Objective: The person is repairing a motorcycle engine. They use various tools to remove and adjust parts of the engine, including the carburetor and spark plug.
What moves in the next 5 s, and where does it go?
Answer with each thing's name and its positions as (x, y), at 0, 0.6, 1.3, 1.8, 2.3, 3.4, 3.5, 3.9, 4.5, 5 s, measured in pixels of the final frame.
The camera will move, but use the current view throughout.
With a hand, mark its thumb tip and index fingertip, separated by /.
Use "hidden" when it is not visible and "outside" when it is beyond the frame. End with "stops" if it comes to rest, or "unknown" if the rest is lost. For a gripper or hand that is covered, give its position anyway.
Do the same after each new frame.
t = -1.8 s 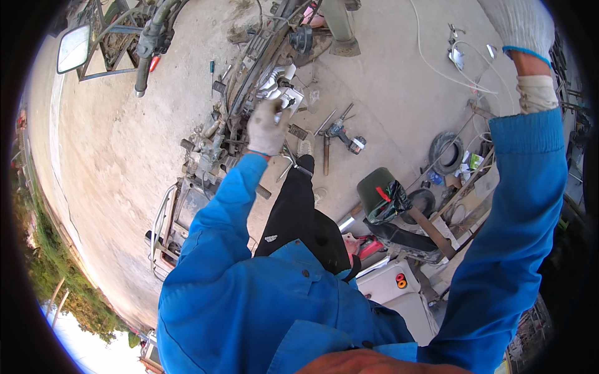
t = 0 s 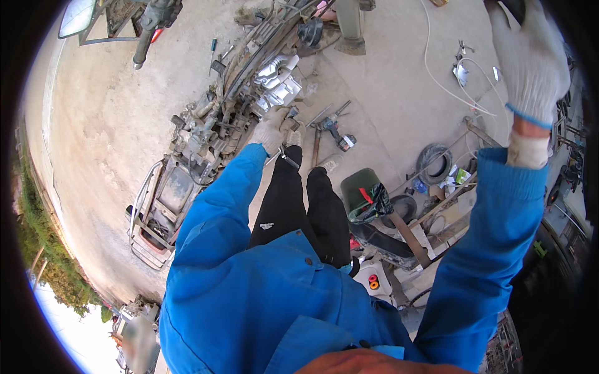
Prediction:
black spark plug cap: (292, 114) (291, 123) (299, 115) (293, 119) (291, 122) (302, 131) (305, 126) (295, 125) (295, 132) (294, 137)
left hand: (290, 121)/(287, 111) (290, 136)/(287, 122) (282, 123)/(285, 115) (284, 123)/(286, 116) (284, 128)/(287, 120) (289, 137)/(300, 123) (293, 135)/(297, 121) (285, 137)/(292, 125) (283, 139)/(291, 126) (281, 143)/(291, 133)
right hand: outside (299, 121)/(295, 117) (309, 112)/(305, 115) (303, 120)/(299, 115) (300, 127)/(299, 120) (316, 139)/(307, 124) (314, 139)/(307, 128) (298, 129)/(302, 113) (304, 128)/(302, 132) (300, 136)/(304, 136)

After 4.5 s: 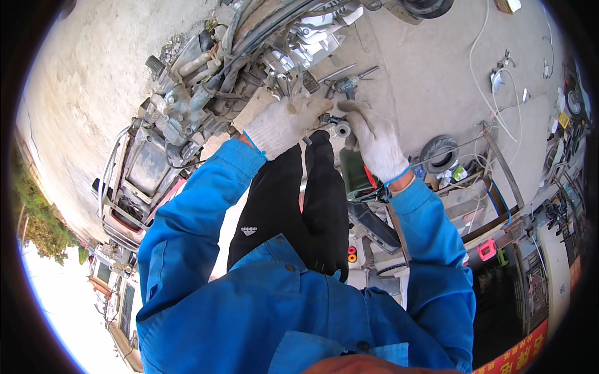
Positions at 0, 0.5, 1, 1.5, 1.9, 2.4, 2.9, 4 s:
black spark plug cap: (337, 124) (332, 129) (332, 127) (334, 135) (331, 137) (329, 141) (325, 133) (327, 136)
left hand: (310, 120)/(326, 106) (305, 125)/(323, 114) (309, 129)/(325, 115) (307, 128)/(323, 113) (306, 134)/(323, 123) stops
right hand: (349, 119)/(341, 119) (338, 126)/(339, 123) (331, 139)/(335, 133) (343, 137)/(341, 122) (338, 137)/(336, 143) (328, 149)/(325, 133) (343, 146)/(334, 122) (338, 145)/(329, 128)

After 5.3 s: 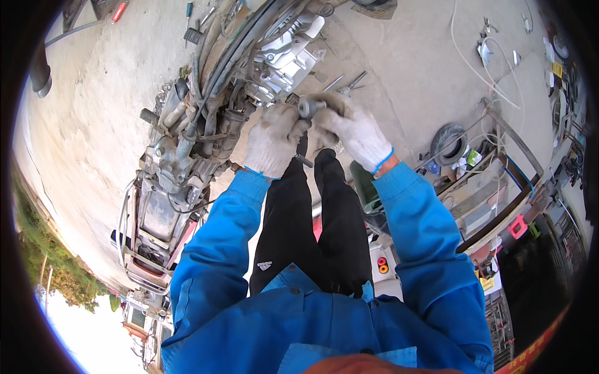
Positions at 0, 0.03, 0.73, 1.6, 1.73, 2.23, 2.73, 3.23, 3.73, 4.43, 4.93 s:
black spark plug cap: (309, 108) (311, 99) (302, 42) (303, 48) stops
black ignition cable: hidden hidden (285, 68) hidden hidden hidden hidden (306, 73) (302, 70) (305, 68) (300, 77)
left hand: (300, 124)/(299, 113) (302, 120)/(300, 109) (290, 100)/(278, 82) (275, 93)/(275, 85) (280, 92)/(281, 85) (266, 94)/(258, 84) (272, 66)/(263, 60) (257, 68)/(242, 64) (247, 75)/(242, 71) (259, 82)/(255, 70) (260, 90)/(258, 67)
right hand: (317, 111)/(310, 97) (318, 102)/(312, 92) (297, 50)/(314, 52) (294, 89)/(292, 76) (290, 89)/(289, 75) (283, 83)/(290, 70) (277, 85)/(282, 72) (261, 87)/(266, 76) (259, 85)/(264, 81) (266, 80)/(268, 81) (260, 66)/(273, 74)

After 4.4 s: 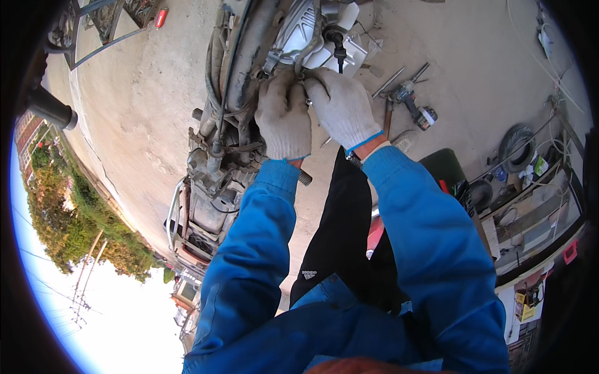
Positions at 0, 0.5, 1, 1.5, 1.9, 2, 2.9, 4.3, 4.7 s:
black ignition cable: (341, 67) (338, 76) (334, 86) stops
left hand: (297, 84)/(292, 71) (301, 92)/(295, 67) (318, 142)/(311, 115) (294, 134)/(285, 112) (336, 101)/(289, 65) (332, 90)/(282, 65) (320, 68)/(277, 72) (327, 91)/(319, 76) (339, 86)/(325, 62)
right hand: (305, 81)/(309, 81) (295, 67)/(314, 74) (433, 124)/(430, 112) unknown

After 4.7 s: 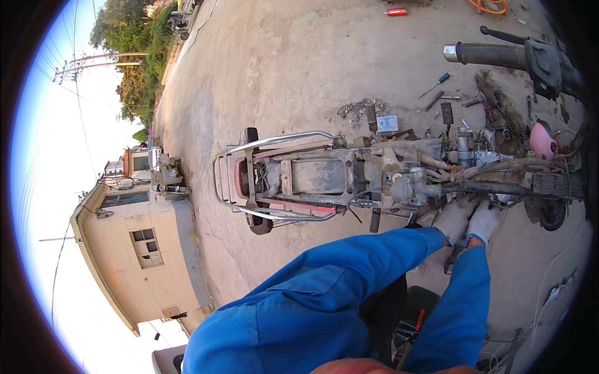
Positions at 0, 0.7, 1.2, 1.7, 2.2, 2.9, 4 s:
left hand: (472, 217)/(479, 198) (479, 209)/(474, 196) (465, 218)/(468, 207) (516, 153)/(503, 135) (526, 142)/(532, 96) (496, 65)/(488, 19) (496, 53)/(486, 41)
right hand: (486, 195)/(488, 202) (471, 273)/(472, 270) (453, 355)/(459, 354) unknown

